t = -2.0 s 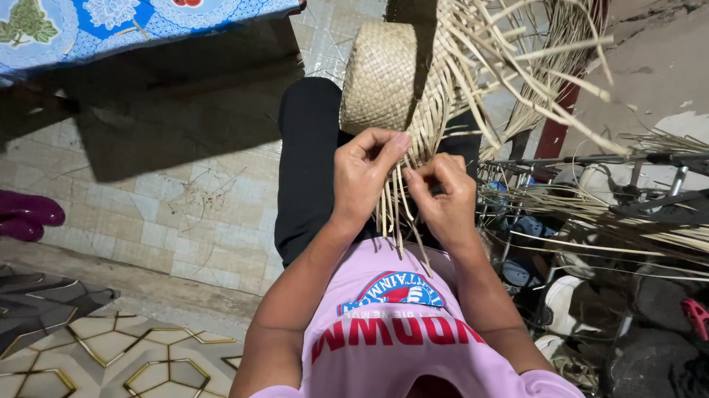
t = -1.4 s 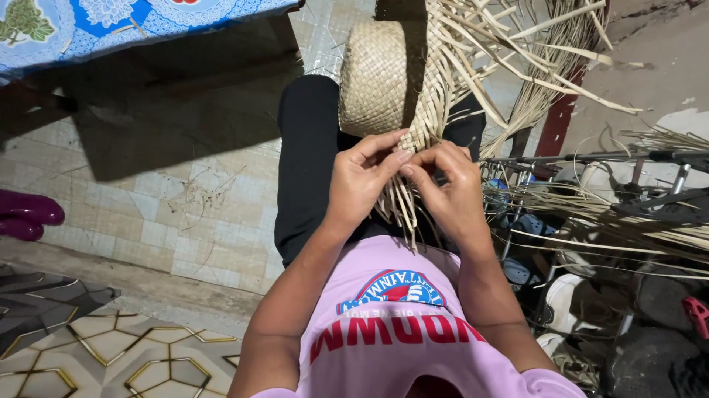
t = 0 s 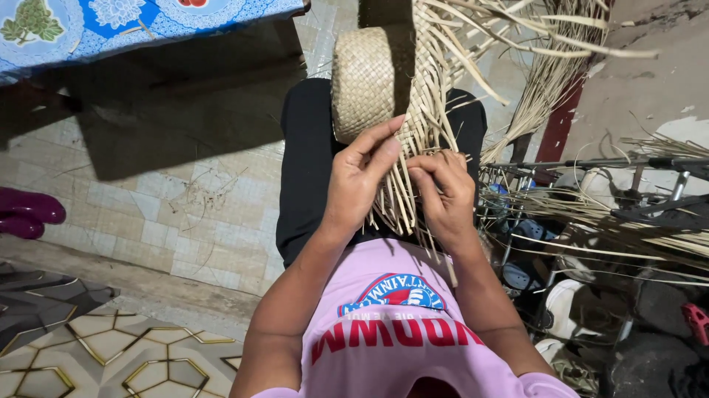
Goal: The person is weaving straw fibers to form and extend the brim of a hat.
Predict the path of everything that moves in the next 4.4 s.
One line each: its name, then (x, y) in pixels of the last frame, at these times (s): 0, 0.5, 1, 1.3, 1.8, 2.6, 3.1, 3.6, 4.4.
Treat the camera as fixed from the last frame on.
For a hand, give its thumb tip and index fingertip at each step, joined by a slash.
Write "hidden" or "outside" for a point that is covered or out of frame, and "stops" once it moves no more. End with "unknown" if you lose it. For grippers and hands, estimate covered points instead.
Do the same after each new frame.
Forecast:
left hand: (403, 145)/(404, 121) (414, 159)/(402, 133) (409, 145)/(403, 135) (388, 130)/(399, 133) (393, 148)/(397, 133) (405, 158)/(401, 136) (398, 145)/(397, 131) (403, 154)/(411, 139) (407, 153)/(408, 141)
right hand: (411, 167)/(407, 166) (400, 176)/(407, 187) (404, 175)/(409, 189) (407, 168)/(412, 171) (410, 168)/(410, 168) (400, 175)/(405, 186) (406, 190)/(412, 191) (412, 155)/(425, 152) (409, 160)/(416, 167)

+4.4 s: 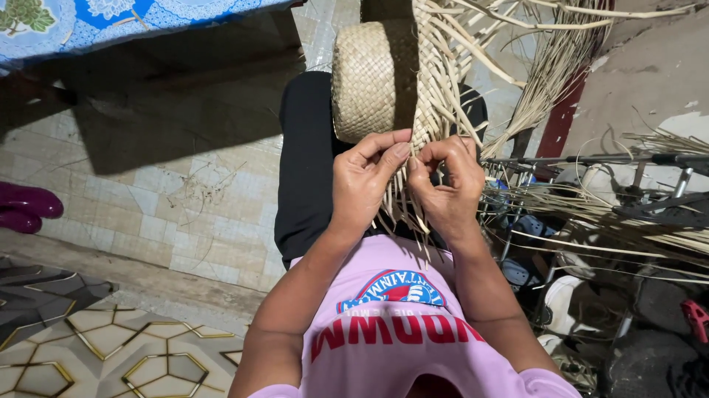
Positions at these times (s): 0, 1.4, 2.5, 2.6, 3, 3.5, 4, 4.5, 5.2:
partly woven straw hat: (408, 80) (415, 76) (408, 80) (407, 80) (422, 87) (406, 82) (406, 81) (416, 79) (415, 81)
left hand: (409, 148)/(411, 135) (416, 154)/(414, 129) (418, 151)/(409, 141) (417, 151)/(409, 139) (406, 136)/(403, 151) (386, 129)/(401, 125) (417, 159)/(408, 136) (420, 156)/(412, 142) (393, 129)/(403, 135)
right hand: (412, 155)/(418, 162) (412, 165)/(429, 165) (409, 177)/(419, 190) (409, 177)/(419, 190) (406, 182)/(413, 192) (415, 165)/(419, 164) (409, 166)/(419, 161) (410, 171)/(411, 179) (411, 174)/(414, 177)

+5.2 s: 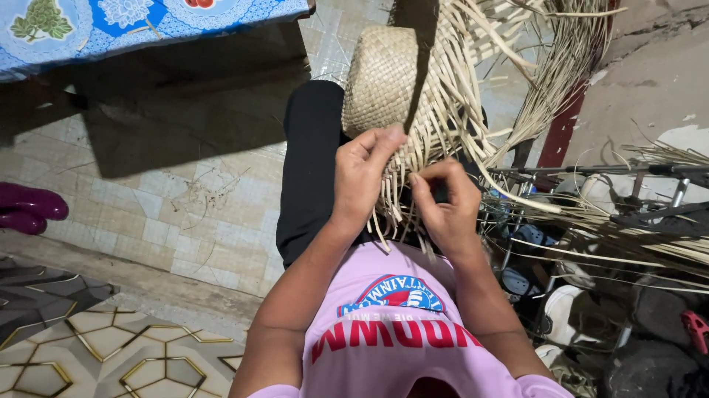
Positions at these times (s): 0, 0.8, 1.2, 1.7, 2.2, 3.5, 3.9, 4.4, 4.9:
partly woven straw hat: (420, 86) (416, 83) (422, 79) (417, 87) (428, 82) (440, 84) (437, 85) (422, 82) (428, 82)
left hand: (397, 132)/(407, 139) (420, 167)/(417, 148) (420, 162)/(414, 147) (416, 148)/(414, 144) (411, 151)/(415, 133) (428, 169)/(431, 149) (426, 167)/(431, 143) (413, 159)/(416, 144) (410, 155)/(411, 158)
right hand: (413, 177)/(416, 180) (418, 176)/(422, 180) (413, 178)/(414, 187) (416, 176)/(415, 188) (428, 160)/(434, 155) (425, 164)/(433, 166) (424, 163)/(429, 168) (414, 163)/(420, 170) (408, 170)/(412, 176)

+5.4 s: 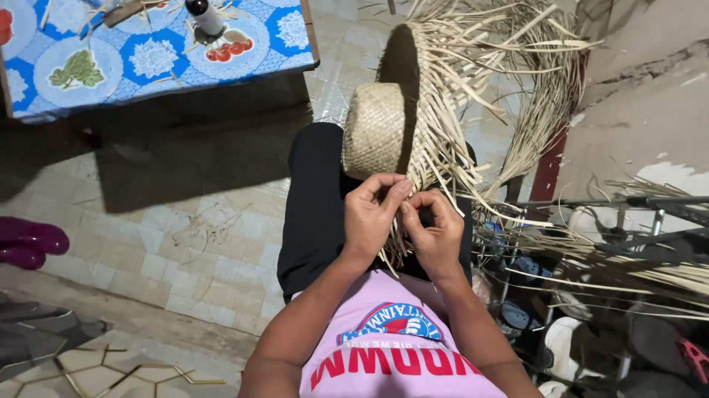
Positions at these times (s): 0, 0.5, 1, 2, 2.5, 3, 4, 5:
partly woven straw hat: (412, 124) (405, 121) (413, 122) (409, 124) (408, 122) (413, 122) (430, 117) (410, 126)
right hand: (402, 203)/(407, 209) (399, 203)/(403, 208) (404, 200)/(409, 204) (397, 205)/(402, 208) (412, 191)/(415, 192) (413, 187)/(417, 187) (412, 201)/(411, 213) (401, 213)/(405, 226)

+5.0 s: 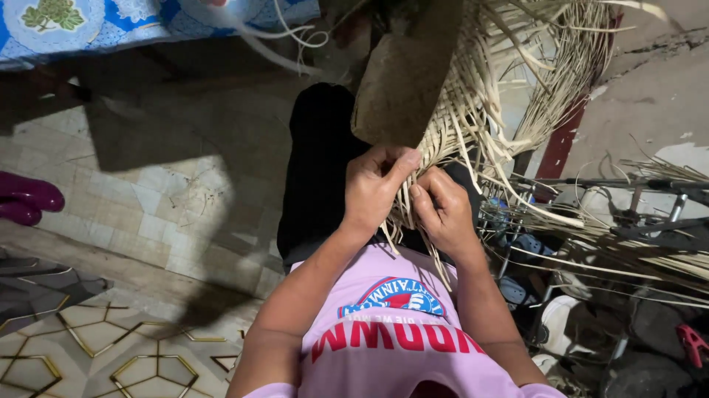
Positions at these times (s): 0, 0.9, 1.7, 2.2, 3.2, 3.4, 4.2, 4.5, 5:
partly woven straw hat: (431, 88) (475, 92) (463, 98) (460, 99) (457, 98) (450, 97) (444, 98) (440, 102) (417, 102)
left hand: (418, 158)/(414, 160) (449, 143)/(455, 156) (460, 168)/(459, 149) (455, 162)/(455, 133) (455, 171)/(449, 139) (456, 171)/(452, 145) (451, 173)/(448, 153) (448, 170)/(450, 162) (455, 161)/(442, 164)
right hand: (414, 186)/(417, 200) (449, 183)/(462, 177) (544, 136)/(532, 133) (497, 155)/(509, 137) (473, 169)/(489, 147) (469, 173)/(486, 149) (496, 214)/(506, 180) (496, 192)/(499, 155) (485, 174)/(472, 141)

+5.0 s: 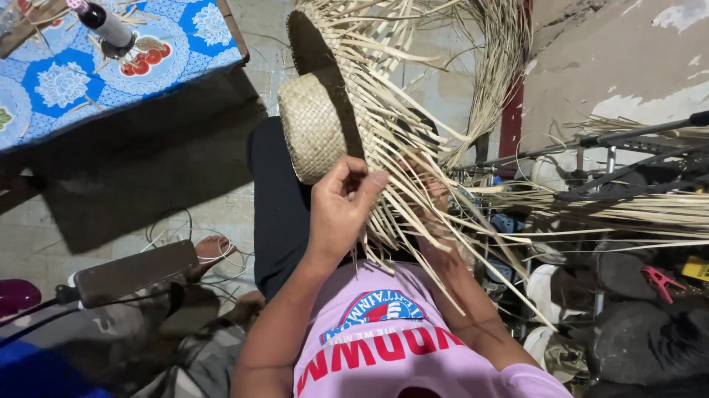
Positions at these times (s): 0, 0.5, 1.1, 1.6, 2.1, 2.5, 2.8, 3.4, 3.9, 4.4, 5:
partly woven straw hat: (352, 119) (355, 115) (350, 119) (334, 129) (379, 117) (384, 112) (362, 115) (355, 114) (348, 111) (343, 110) (350, 111)
left hand: (385, 175)/(376, 179) (376, 160)/(371, 177) (375, 164)/(376, 179) (349, 192)/(345, 191) (381, 173)/(383, 170) (376, 158)/(381, 148) (356, 165)/(359, 144) (364, 172)/(353, 150) (357, 166)/(350, 145) (359, 168)/(346, 146) (352, 166)/(346, 161)
right hand: (440, 169)/(421, 140) (413, 193)/(405, 166) (401, 204)/(399, 168) (433, 190)/(435, 159) (443, 260)/(450, 265) (385, 191)/(385, 182) (374, 185)/(378, 178) (368, 175)/(369, 179) (361, 181)/(362, 183) (359, 185)/(365, 198) (359, 184)/(368, 188)

